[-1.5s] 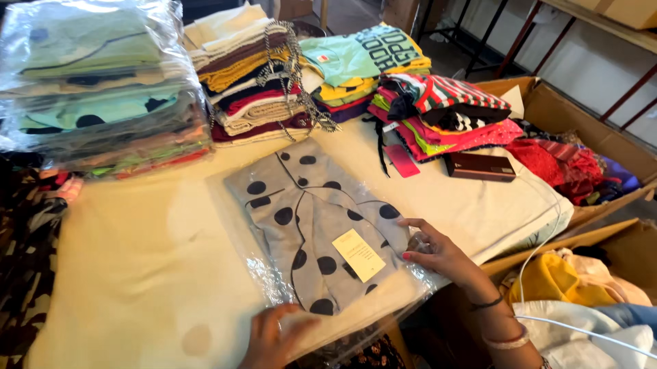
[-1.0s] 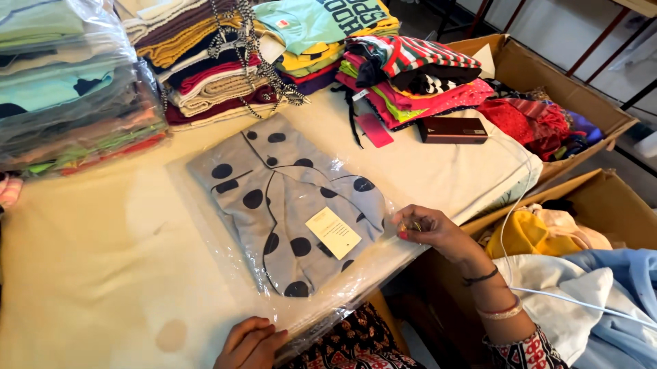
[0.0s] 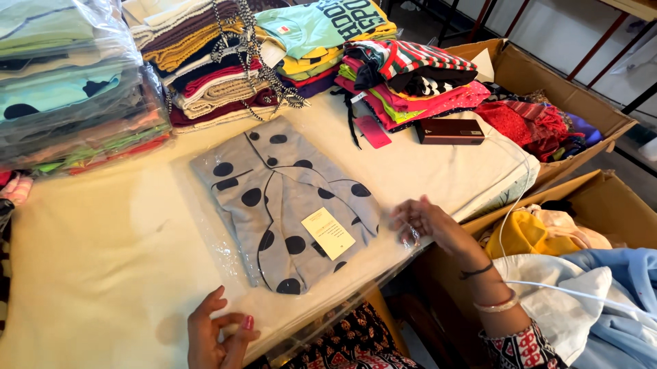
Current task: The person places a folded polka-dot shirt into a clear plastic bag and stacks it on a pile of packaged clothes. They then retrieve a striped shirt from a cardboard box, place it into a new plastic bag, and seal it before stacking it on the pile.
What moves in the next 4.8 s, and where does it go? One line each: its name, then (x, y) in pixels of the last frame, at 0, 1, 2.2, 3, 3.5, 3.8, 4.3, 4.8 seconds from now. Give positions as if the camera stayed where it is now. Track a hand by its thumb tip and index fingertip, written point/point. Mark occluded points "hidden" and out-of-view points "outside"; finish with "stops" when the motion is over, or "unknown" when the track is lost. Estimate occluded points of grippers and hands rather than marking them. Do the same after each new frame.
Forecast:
grey polka-dot shirt in clear bag: (283, 210) (283, 202) (276, 209) (258, 217) (260, 220) (268, 223) (272, 220) (267, 216)
left hand: (248, 324)/(219, 294) (219, 295)/(225, 278) (325, 313)/(345, 271) (321, 311)/(344, 273) (298, 240)/(289, 207) (256, 212)/(221, 184) (274, 233)/(250, 197) (316, 298)/(330, 266)
right hand: (421, 201)/(393, 216) (387, 207)/(378, 195) (345, 212)/(346, 184) (224, 180)/(214, 154) (295, 204)/(285, 177) (311, 211)/(306, 182) (327, 199)/(330, 169) (336, 192)/(336, 168)

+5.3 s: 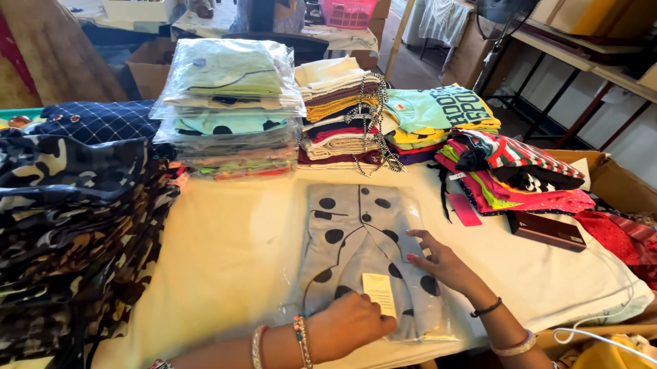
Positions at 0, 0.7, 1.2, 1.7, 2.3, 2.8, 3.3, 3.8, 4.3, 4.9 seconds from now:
grey polka-dot shirt in clear bag: (362, 258) (323, 264) (330, 245) (342, 225) (344, 226) (324, 308) (324, 308) (316, 304) (303, 137) (244, 112)
light green garment in clear bag: (231, 70) (231, 70) (231, 70) (245, 65) (274, 77) (342, 237) (326, 245) (349, 236) (314, 60) (244, 72)
left hand: (362, 334)/(376, 326) (264, 311)/(283, 298) (264, 128)/(260, 96) (244, 84)/(246, 70) (254, 107)/(271, 84) (302, 298)/(326, 266) (276, 232)/(262, 221) (300, 223)/(297, 198) (255, 52)/(246, 25) (189, 83)/(168, 73)
right hand: (410, 258)/(409, 234) (358, 218)/(361, 211) (347, 239)/(347, 225) (346, 237)/(349, 224) (350, 226)/(349, 219) (398, 219)/(392, 203) (387, 282)/(395, 239) (388, 277)/(404, 231) (371, 106)/(379, 51) (292, 87)/(293, 67)

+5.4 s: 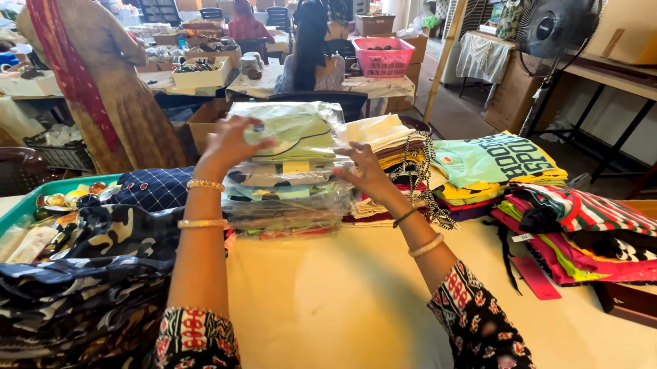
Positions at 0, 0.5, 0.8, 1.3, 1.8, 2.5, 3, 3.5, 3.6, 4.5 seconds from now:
grey polka-dot shirt in clear bag: (282, 176) (287, 171) (282, 170) (277, 164) (274, 163) (276, 166) (287, 174) (287, 174) (287, 174) hidden
left hand: (268, 135)/(251, 122) (278, 190)/(270, 158) (275, 186)/(271, 161) (267, 170)/(257, 158) (232, 169)/(232, 155) (246, 195)/(236, 171) (260, 183)/(230, 154) (355, 191)/(357, 171) (397, 221)/(401, 206) (436, 305)/(448, 273)
right hand: (336, 173)/(337, 150) (339, 176)/(340, 160) (340, 165)/(339, 148) (343, 155)/(339, 151) (344, 163)/(343, 158) (332, 191)/(336, 178) (337, 198)/(336, 181) (374, 260)/(396, 253) (390, 280)/(414, 272) outside

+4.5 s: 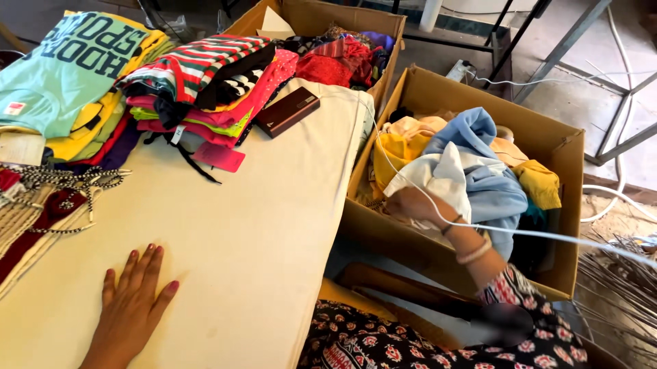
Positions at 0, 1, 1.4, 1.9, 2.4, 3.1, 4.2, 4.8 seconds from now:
clear plastic bag with white sticker: hidden hidden hidden hidden hidden hidden (383, 166) (388, 181)
left hand: (173, 286)/(156, 249) (176, 298)/(159, 260) (176, 298)/(158, 260) (175, 295)/(156, 257) (174, 296)/(154, 259) (172, 297)/(153, 259) (323, 221)/(319, 215) (382, 161)/(379, 148)
right hand: (389, 209)/(389, 208) (371, 171)/(372, 172) (376, 168)/(378, 171) (372, 173)/(374, 163) (364, 181)/(363, 178) (366, 168)/(367, 170) (408, 129)/(403, 133) (397, 144)/(393, 151)

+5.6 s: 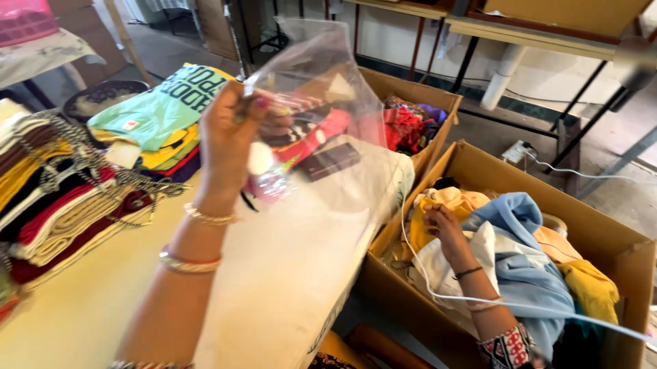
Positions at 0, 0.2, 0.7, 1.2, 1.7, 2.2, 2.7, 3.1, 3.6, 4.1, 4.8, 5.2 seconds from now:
clear plastic bag with white sticker: (318, 133) (233, 185) (210, 297) (208, 309) (205, 319) (163, 342) (166, 345) (175, 294) stops
left hand: (265, 99)/(262, 103) (147, 136)/(142, 141) (77, 269)/(82, 258) (82, 280)/(81, 282) (91, 285)/(80, 295) (74, 296)/(54, 306) (150, 275)/(123, 255) (167, 283)/(145, 249) (161, 284)/(141, 250) (158, 284)/(137, 252) stops
right hand: (432, 211)/(429, 209) (418, 238)/(417, 242) (395, 245)/(401, 247) (350, 295)/(353, 297) (125, 264)/(150, 254) (146, 263)/(131, 241) (154, 259)/(141, 236) (158, 257)/(146, 237) (265, 261)/(280, 263) (386, 267)/(389, 266) (382, 260)/(385, 237) (383, 237)/(389, 239)

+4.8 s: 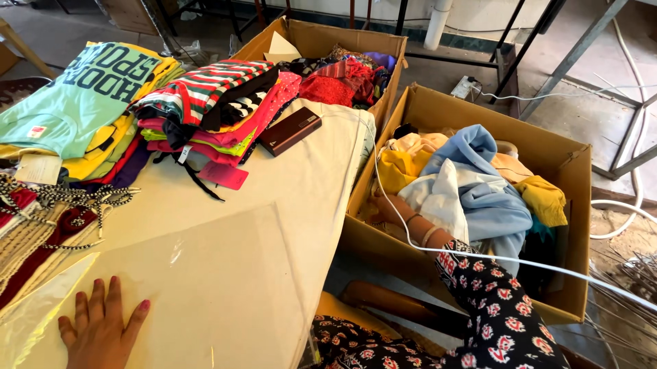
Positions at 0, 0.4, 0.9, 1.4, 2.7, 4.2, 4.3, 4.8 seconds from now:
clear plastic bag: hidden hidden hidden hidden (392, 195) (388, 204) (382, 200) (321, 191)
left hand: (145, 305)/(111, 278) (144, 305)/(110, 278) (143, 304)/(111, 277) (136, 307)/(105, 278) (335, 240)/(329, 236) (343, 169)/(349, 166) (328, 166)/(333, 161) (233, 170)/(242, 169)
right hand: (369, 221)/(368, 198) (366, 199)/(372, 199) (372, 210)/(373, 206) (375, 200)/(370, 192) (399, 176)/(398, 177) (388, 213)/(374, 199) (386, 214)/(372, 197) (380, 207)/(374, 183)

